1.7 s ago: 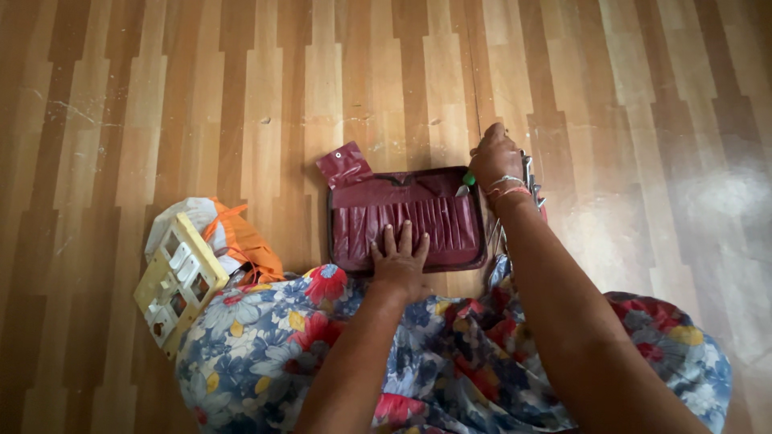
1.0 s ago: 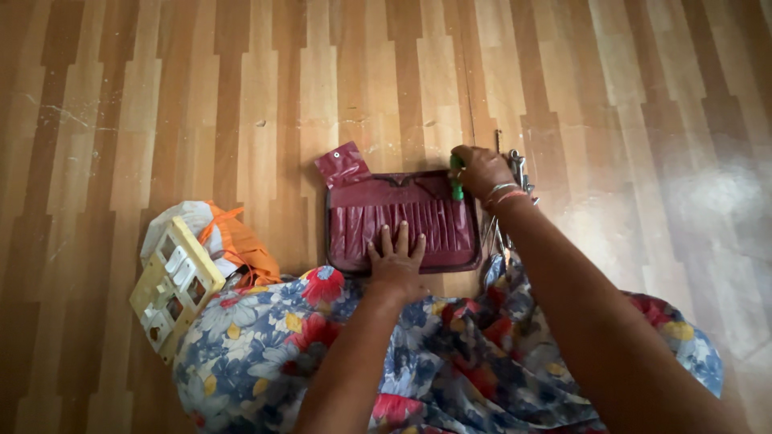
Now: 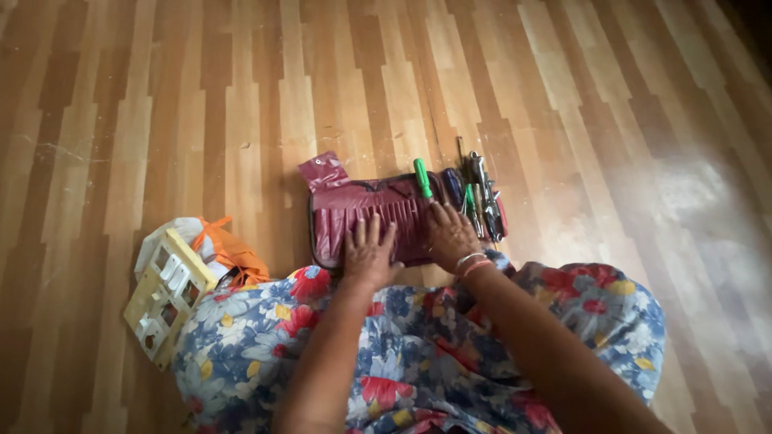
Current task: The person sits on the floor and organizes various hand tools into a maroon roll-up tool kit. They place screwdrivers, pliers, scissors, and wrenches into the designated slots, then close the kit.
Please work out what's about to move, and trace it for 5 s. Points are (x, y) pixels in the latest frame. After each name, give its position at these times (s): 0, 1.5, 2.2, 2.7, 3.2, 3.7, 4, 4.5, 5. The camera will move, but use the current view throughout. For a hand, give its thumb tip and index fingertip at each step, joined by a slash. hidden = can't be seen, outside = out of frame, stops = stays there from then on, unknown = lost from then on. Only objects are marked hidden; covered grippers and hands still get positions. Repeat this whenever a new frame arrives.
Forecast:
small green screwdriver: (469, 200) hidden (415, 156) (409, 162) (408, 186) stops
clear-handled tester screwdriver: hidden hidden hidden hidden hidden hidden hidden (464, 169) (412, 161)
left hand: (400, 265)/(390, 223) (397, 269)/(402, 235) stops
right hand: (426, 246)/(431, 209) (460, 188)/(460, 185) (417, 141)/(421, 136) (410, 149)/(412, 145) (408, 180)/(408, 177) (488, 157)/(487, 152) (458, 197)/(472, 193) (464, 164)/(470, 164) (410, 149)/(417, 142)

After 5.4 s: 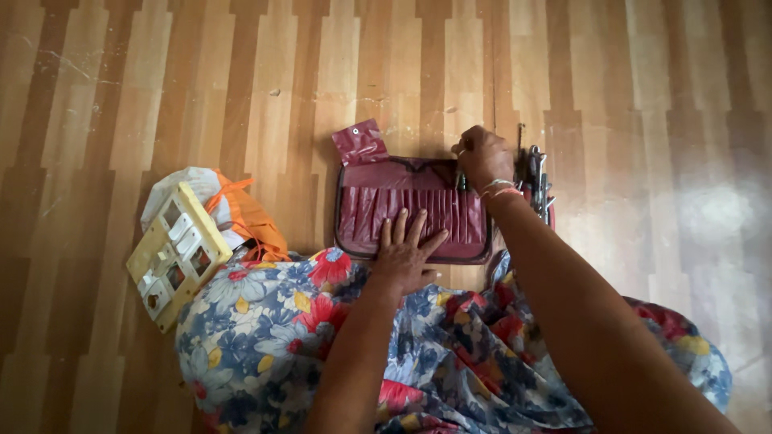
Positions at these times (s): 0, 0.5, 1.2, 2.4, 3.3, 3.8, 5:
right hand: (456, 150)/(464, 145) (452, 165)/(451, 155) (532, 175)/(533, 167) (506, 200)/(526, 201) (532, 174)/(527, 170) (504, 188)/(494, 174) (505, 207)/(514, 196)

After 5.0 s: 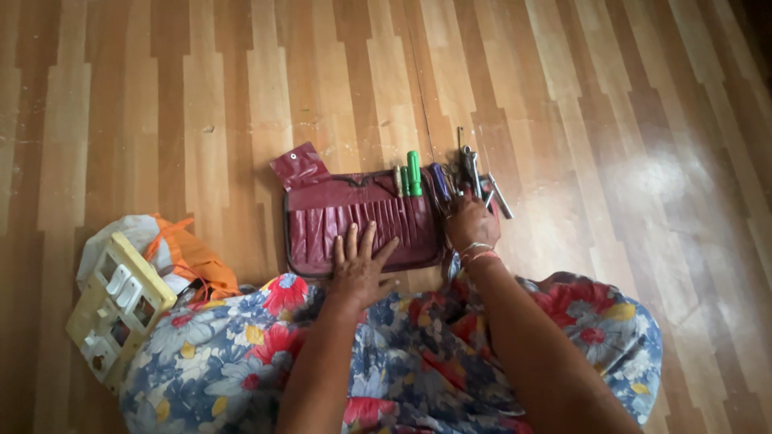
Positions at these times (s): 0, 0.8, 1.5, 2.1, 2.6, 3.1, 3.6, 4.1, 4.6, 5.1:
blue-handled screwdriver: (443, 192) (444, 153) (395, 118) (395, 127) (386, 151) (388, 159) (391, 161) (394, 168) stops
metal tubular socket spanner: (499, 197) (537, 175) (537, 175) (537, 175) (537, 175) (537, 175) (537, 175) (537, 175) (545, 169) (550, 175)
right hand: (451, 210)/(459, 199) (454, 169)/(453, 161) (399, 138)/(406, 127) (397, 143)/(405, 133) (391, 158)/(398, 129) (386, 159)/(381, 120) (389, 160)/(381, 133) (391, 174)/(384, 135) (545, 160)/(540, 167) (541, 187)/(555, 189)

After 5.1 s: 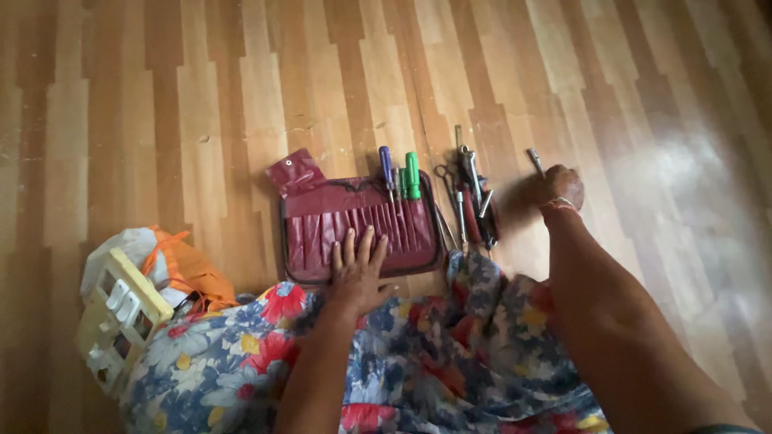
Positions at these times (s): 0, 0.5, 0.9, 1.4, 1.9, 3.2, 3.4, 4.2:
metal tubular socket spanner: (540, 170) (412, 149) (371, 175) (347, 186) (351, 208) stops
slim metal socket rod: (462, 219) (462, 219) (462, 219) (462, 219) (462, 219) (462, 219) (451, 213) (360, 187)
left hand: (393, 288)/(381, 235) (392, 286)/(378, 234) (387, 287)/(375, 233) (387, 289)/(374, 234) (388, 290)/(376, 235) (380, 291)/(368, 237) stops
right hand: (533, 183)/(547, 184) (430, 149)/(430, 139) (372, 162)/(379, 151) (340, 166)/(354, 157) (354, 191)/(352, 182) (459, 222)/(464, 218) (457, 227)/(463, 220) (372, 183)/(375, 179)

